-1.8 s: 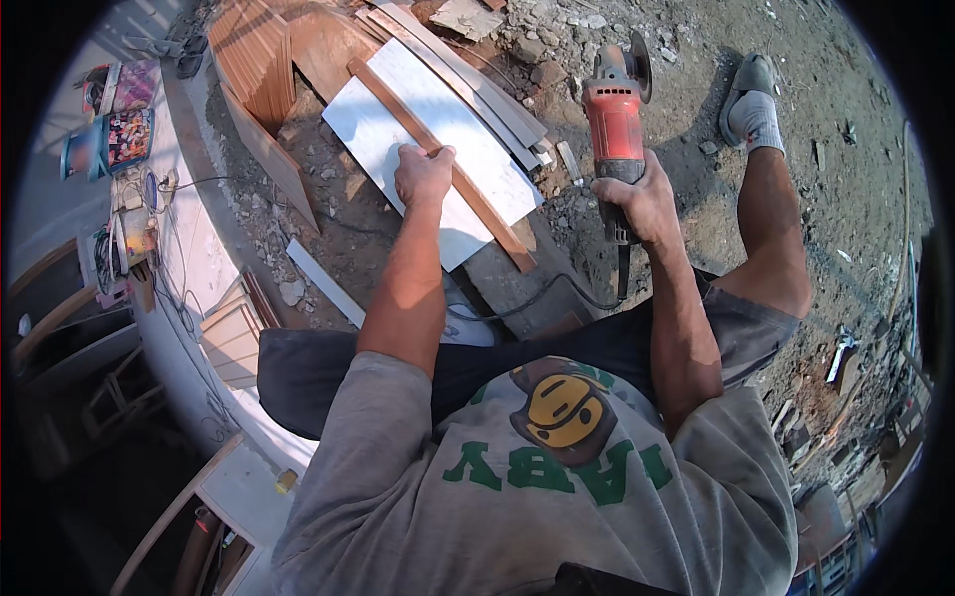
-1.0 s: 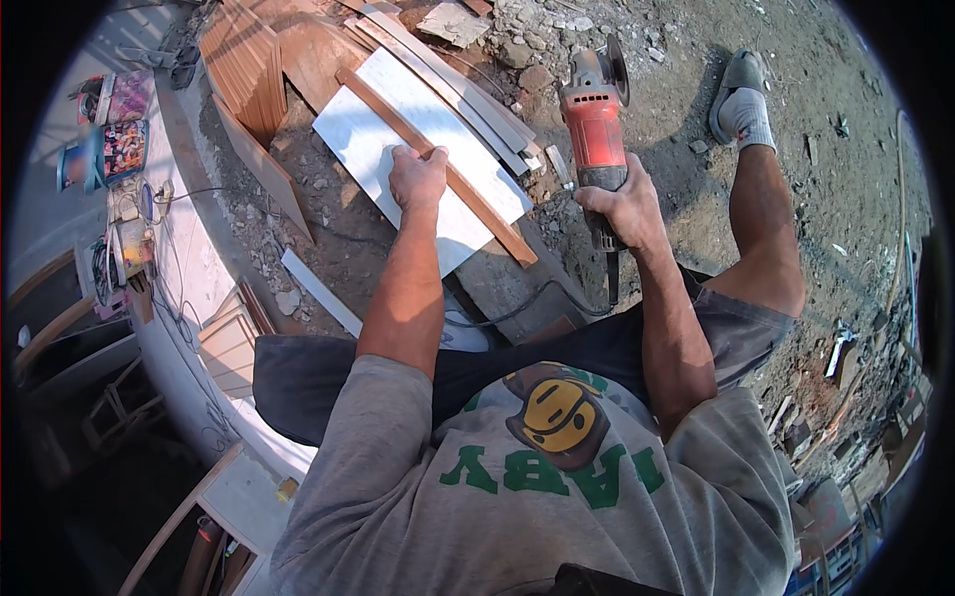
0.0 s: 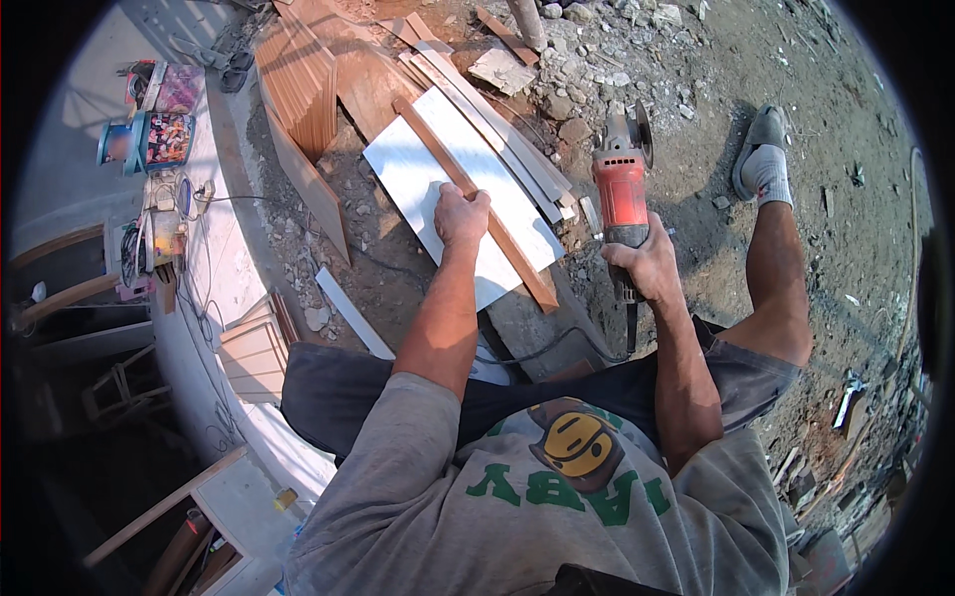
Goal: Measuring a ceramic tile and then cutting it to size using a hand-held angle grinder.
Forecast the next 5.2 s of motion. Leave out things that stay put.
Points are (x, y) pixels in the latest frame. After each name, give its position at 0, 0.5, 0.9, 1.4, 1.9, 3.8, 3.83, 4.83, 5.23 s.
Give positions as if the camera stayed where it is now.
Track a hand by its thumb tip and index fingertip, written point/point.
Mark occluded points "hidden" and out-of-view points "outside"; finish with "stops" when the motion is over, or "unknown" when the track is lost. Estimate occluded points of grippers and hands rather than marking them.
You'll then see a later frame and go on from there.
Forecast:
left hand: (485, 195)/(458, 192) (485, 193)/(459, 193) (482, 194)/(458, 191) (483, 194)/(458, 191) (478, 192)/(453, 192) (467, 190)/(443, 186) (468, 189)/(442, 183) (475, 170)/(443, 175) (474, 170)/(446, 176)

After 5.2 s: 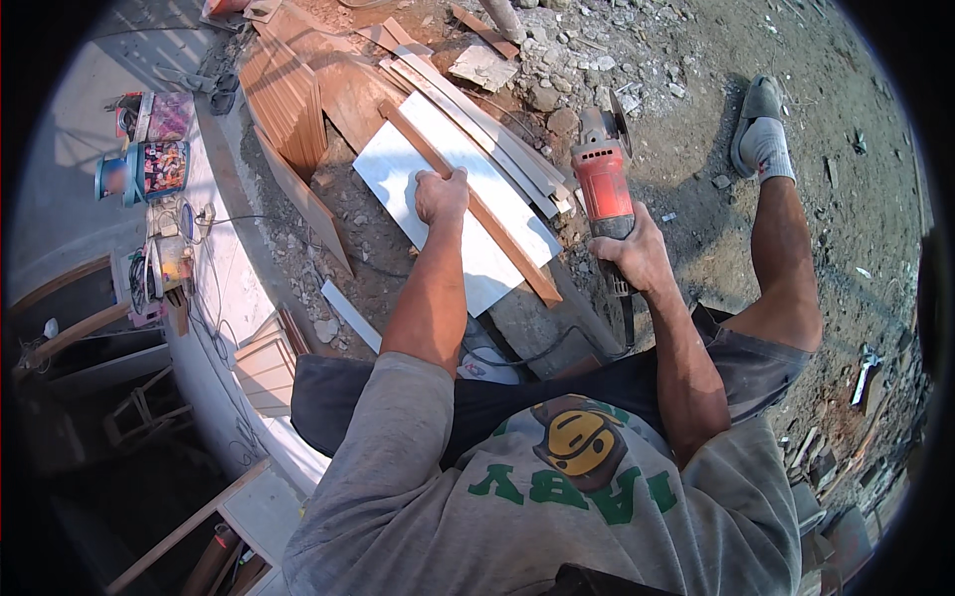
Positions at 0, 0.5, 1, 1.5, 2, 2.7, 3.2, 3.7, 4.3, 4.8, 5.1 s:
red angle grinder: (603, 185) (603, 184) (602, 184) (606, 182) (580, 185) (526, 247) (519, 189) (545, 158) (603, 169) (621, 239) (611, 264)
long brown wooden straightedge: (470, 198) (469, 198) (468, 201) (470, 202) (475, 193) (483, 181) (476, 192) stops
left hand: (464, 172)/(437, 180) (462, 173)/(435, 181) (466, 177)/(441, 187) (468, 180)/(443, 191) (463, 193)/(441, 177) (473, 200)/(450, 177) (484, 221)/(499, 222) (597, 279)/(540, 237) (634, 285)/(587, 249) (476, 216)/(447, 185) (498, 216)/(472, 175)
right hand: (597, 245)/(617, 213) (595, 245)/(617, 213) (596, 242)/(618, 217) (597, 246)/(618, 215) (579, 249)/(596, 215) (538, 313)/(549, 261) (528, 269)/(524, 223) (515, 233)/(537, 186) (564, 212)/(593, 185) (620, 281)/(622, 262) (611, 308)/(623, 279)

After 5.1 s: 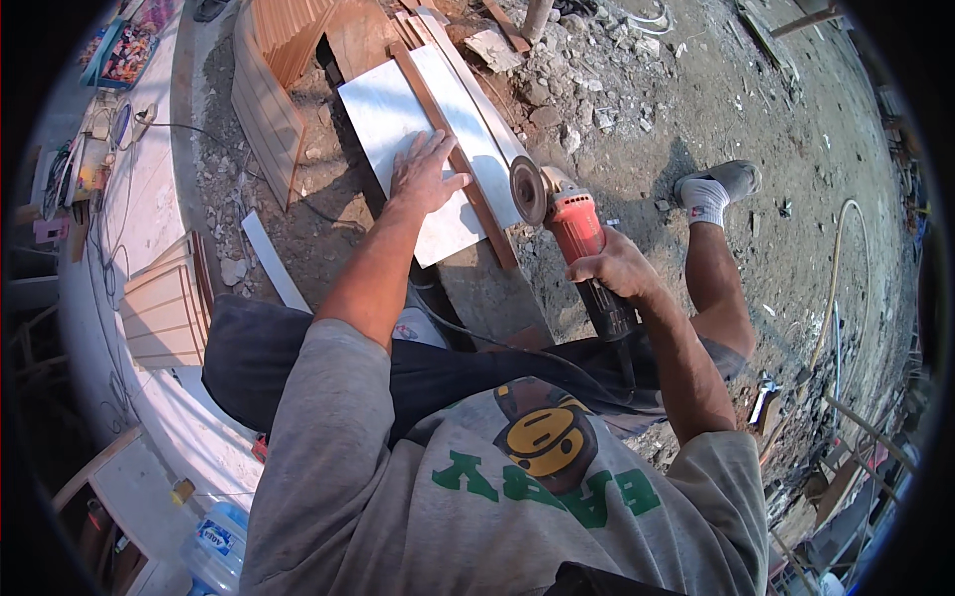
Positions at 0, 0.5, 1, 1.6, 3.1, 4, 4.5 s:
red angle grinder: (579, 235) (571, 256) (566, 259) (559, 243) (450, 55) (592, 145) (647, 140)
long brown wooden straightedge: (458, 155) (458, 155) (458, 155) (458, 155) (458, 155) (418, 164) (454, 143)
left hand: (465, 180)/(452, 136) (461, 184)/(446, 144) (461, 186)/(442, 138) (463, 184)/(447, 142) (471, 193)/(455, 161) (428, 179)/(402, 168) (459, 151)/(436, 151)
right hand: (576, 272)/(583, 253) (571, 294)/(596, 265) (570, 301)/(595, 267) (558, 284)/(583, 255) (445, 82)/(460, 80) (586, 175)/(580, 160) (641, 163)/(631, 158)

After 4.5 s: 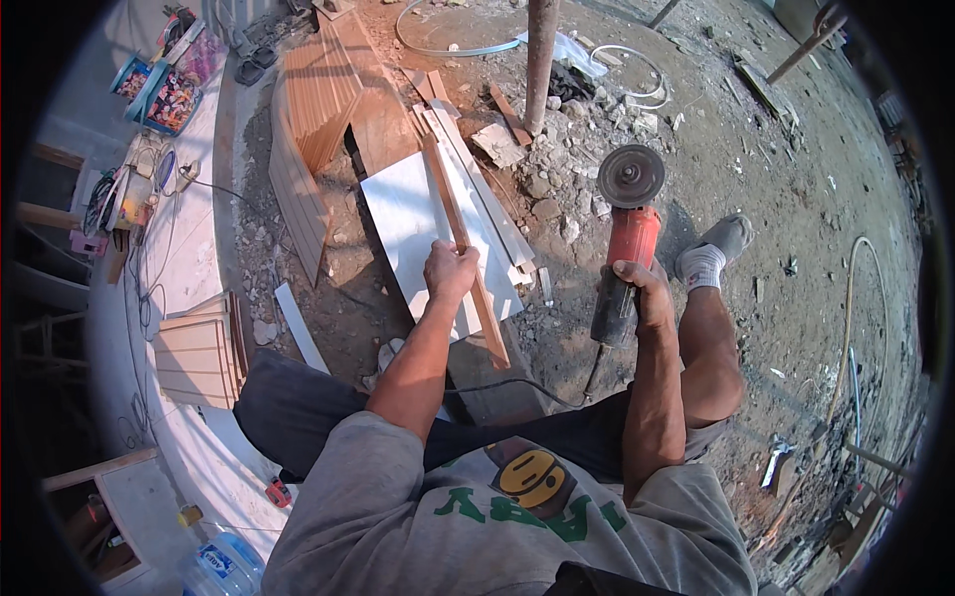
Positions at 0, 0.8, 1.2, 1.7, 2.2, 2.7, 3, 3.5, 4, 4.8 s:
red angle grinder: (631, 241) (621, 209) (634, 221) (585, 209) (562, 212) (489, 215) (468, 219) (420, 178) (418, 172) (417, 168)
long brown wooden straightedge: (464, 246) (519, 188) stops
left hand: (471, 250)/(452, 249) (541, 225)/(531, 234) (598, 309)/(591, 288) (571, 315)/(572, 284) (557, 310)/(540, 273) (414, 262)/(396, 271) (425, 260)/(413, 261) (429, 257)/(396, 247) unknown
right hand: (623, 265)/(618, 258) (599, 233)/(598, 226) (612, 239)/(597, 235) (553, 249)/(575, 233) (525, 272)/(552, 247) (483, 271)/(512, 244) (466, 276)/(494, 249) (423, 228)/(448, 209) (416, 218)/(441, 201) (419, 214)/(440, 199)

